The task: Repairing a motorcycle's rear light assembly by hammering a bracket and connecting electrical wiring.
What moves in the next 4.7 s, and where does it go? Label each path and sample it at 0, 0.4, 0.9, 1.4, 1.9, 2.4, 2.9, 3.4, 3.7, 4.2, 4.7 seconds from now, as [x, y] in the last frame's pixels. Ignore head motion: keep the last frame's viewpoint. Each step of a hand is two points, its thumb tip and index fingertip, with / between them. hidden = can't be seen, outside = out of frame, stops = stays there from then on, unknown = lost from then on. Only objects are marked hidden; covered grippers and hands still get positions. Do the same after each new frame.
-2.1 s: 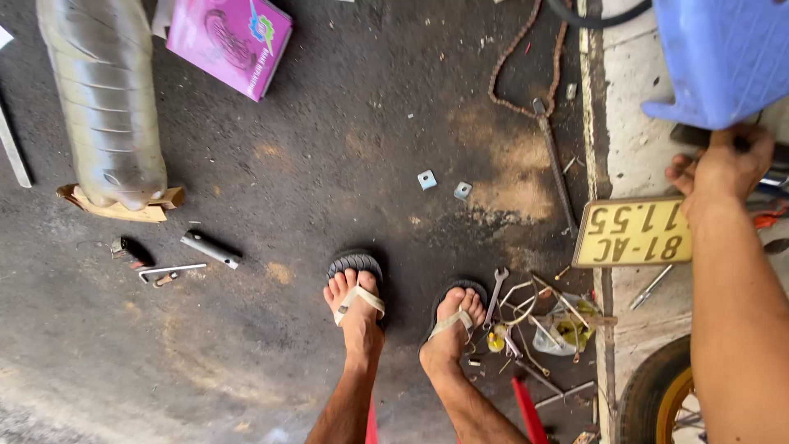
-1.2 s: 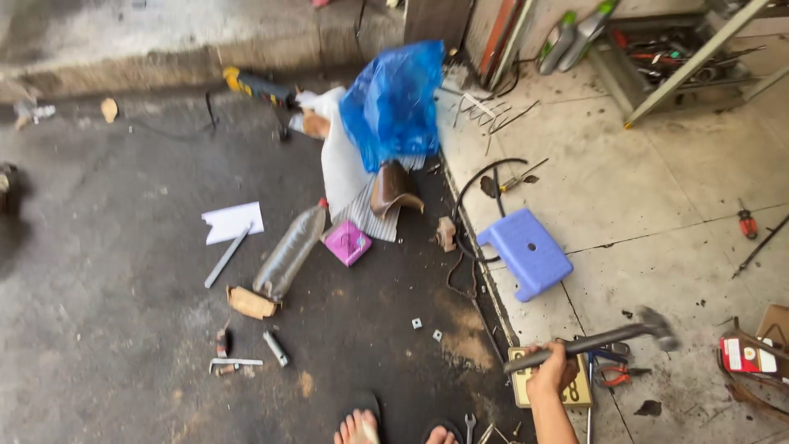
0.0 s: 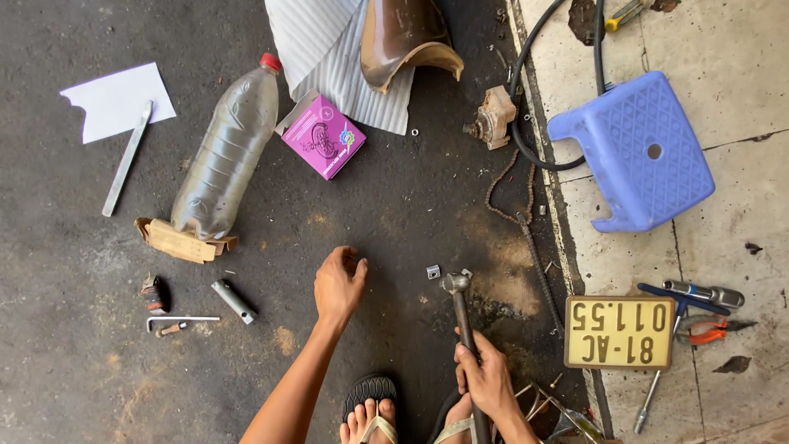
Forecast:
ball-peen hammer: [467, 339] [466, 319] [463, 314] [461, 310] [463, 307] [469, 304] [463, 308] [483, 322] [495, 324] [461, 313] [431, 293]
small square metal bracket with hole: [433, 271] [433, 271] [433, 271] [433, 271] [433, 271] [433, 271] [433, 271] [433, 271] [433, 267] [396, 252] [396, 252]
left hand: [361, 263]/[352, 256] [372, 298]/[368, 292] [382, 310]/[379, 304] [385, 313]/[383, 306] [382, 312]/[380, 305] [386, 313]/[384, 305] [386, 315]/[385, 307] [419, 277]/[411, 269] [420, 274]/[425, 261] [356, 301]/[358, 288] [361, 307]/[365, 301]
right hand: [459, 351]/[456, 329] [459, 326]/[467, 331] [460, 327]/[470, 327] [458, 320]/[467, 322] [461, 319]/[471, 319] [466, 311]/[474, 317] [461, 318]/[471, 319] [474, 329]/[478, 337] [486, 331]/[487, 336] [454, 320]/[458, 330] [427, 303]/[435, 305]

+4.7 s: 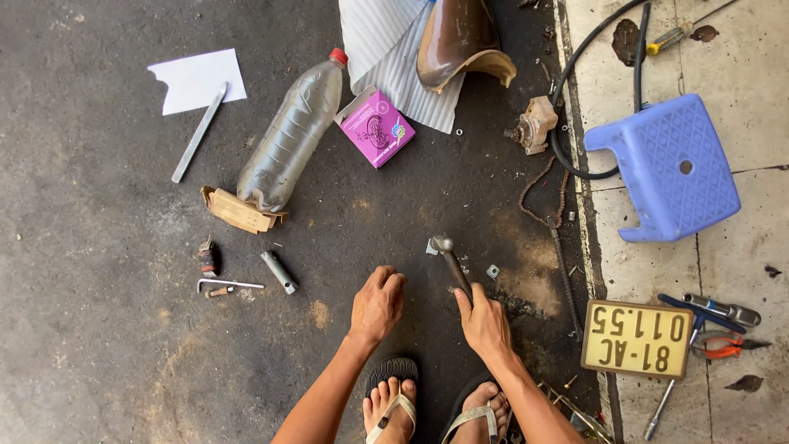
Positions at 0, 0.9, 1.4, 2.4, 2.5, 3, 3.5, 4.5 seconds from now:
ball-peen hammer: [464, 285] [544, 328] [509, 317] [462, 292] [459, 281] [465, 264] [455, 261] [451, 266]
small square metal bracket with hole: [493, 271] [493, 263] [423, 233] stops
left hand: [397, 291]/[401, 285] [481, 272]/[487, 265] [417, 241]/[402, 223] [382, 253]/[369, 234] [374, 256]/[363, 240] [374, 258]/[366, 245] [375, 257]/[368, 244] [371, 263]/[366, 250]
right hand: [459, 293]/[465, 297] [537, 322]/[529, 335] [498, 319]/[499, 335] [456, 300]/[461, 307] [455, 296]/[456, 293] [464, 276]/[462, 277] [453, 273]/[458, 273] [454, 275]/[464, 284]

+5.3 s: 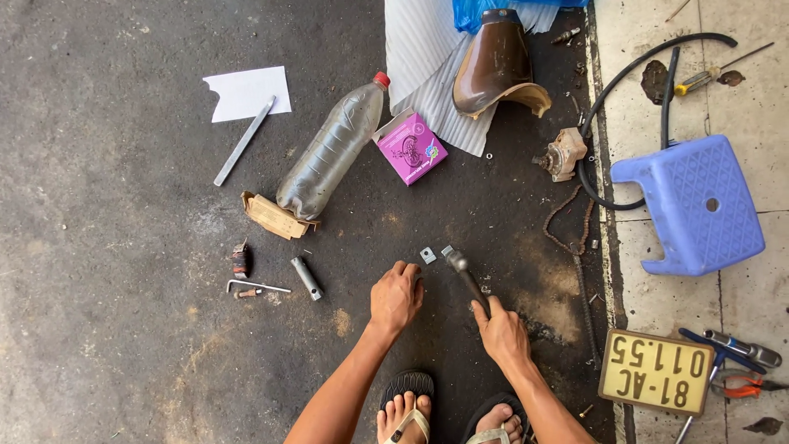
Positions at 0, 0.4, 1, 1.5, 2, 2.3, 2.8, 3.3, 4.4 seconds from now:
ball-peen hammer: [476, 294] [508, 315] [503, 314] [474, 283] [484, 292] [472, 290] [479, 284] [479, 289] [509, 256]
small square metal bracket with hole: [448, 252] [452, 254] [450, 250] [450, 250] [450, 250] [450, 250] [450, 250] [450, 250] [493, 287]
left hand: [416, 282]/[413, 273] [437, 253]/[452, 238] [417, 254]/[428, 240] [407, 261]/[403, 248] [407, 262]/[403, 252] [406, 260]/[404, 252] [410, 265]/[406, 256] [413, 266]/[412, 252] [425, 301]/[431, 298]
right hand: [478, 306]/[488, 313] [503, 321]/[503, 334] [497, 320]/[498, 337] [471, 291]/[476, 305] [480, 303]/[486, 308] [468, 300]/[476, 305] [479, 292]/[481, 306] [477, 299]/[483, 306] [485, 303]/[494, 292]

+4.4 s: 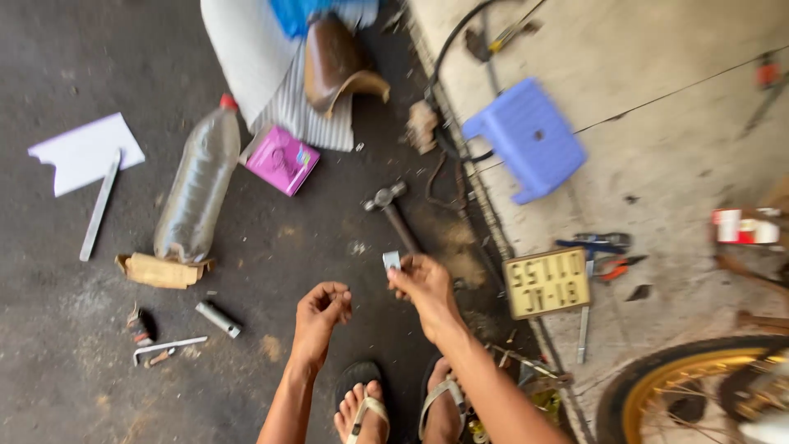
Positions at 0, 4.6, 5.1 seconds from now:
right hand: [394, 278]/[401, 267] outside outside

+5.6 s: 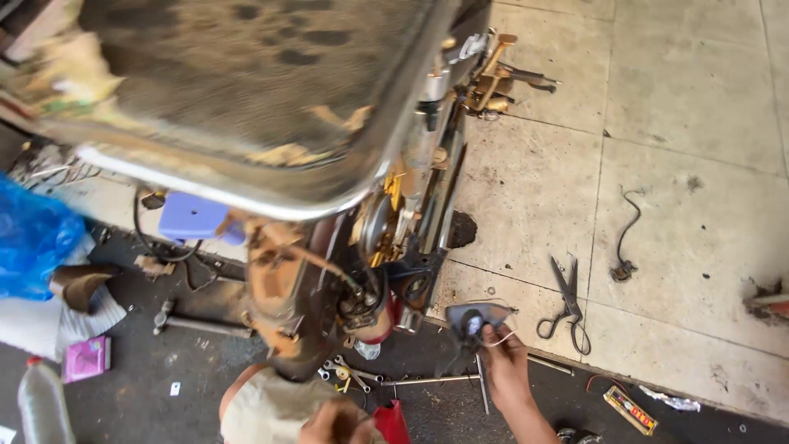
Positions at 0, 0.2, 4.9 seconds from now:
black tail light housing with bulb and wires: [473, 328] [397, 381] outside
left hand: [369, 422]/[358, 411] [384, 427]/[372, 383] outside/[202, 427]
right hand: [485, 333]/[480, 327] [414, 376]/[406, 363] outside

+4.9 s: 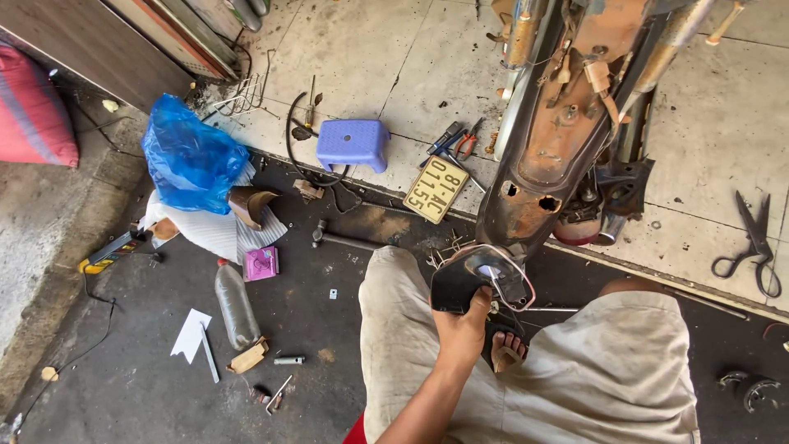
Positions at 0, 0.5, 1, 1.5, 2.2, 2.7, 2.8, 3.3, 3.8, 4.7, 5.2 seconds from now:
black tail light housing with bulb and wires: [475, 281] [501, 287] [513, 300] [539, 310] [538, 314] [541, 319] [540, 320] [540, 315] [546, 328] stops
left hand: [485, 292]/[474, 256] [500, 302]/[494, 268] [523, 316]/[506, 269] [532, 329]/[517, 271] [531, 313]/[521, 286] [513, 299]/[525, 284] [516, 300]/[526, 284] [527, 307]/[520, 296] [543, 321]/[539, 307] [536, 316]/[540, 311] [528, 318]/[532, 308]
right hand: outside/[604, 440] [506, 304]/[519, 280] [524, 298]/[531, 289] [539, 308]/[538, 294] [553, 323]/[547, 301] [543, 311]/[545, 293] [540, 312]/[540, 294] [551, 316]/[554, 297] [559, 312]/[559, 299] [561, 322]/[559, 308] [544, 328]/[547, 315]

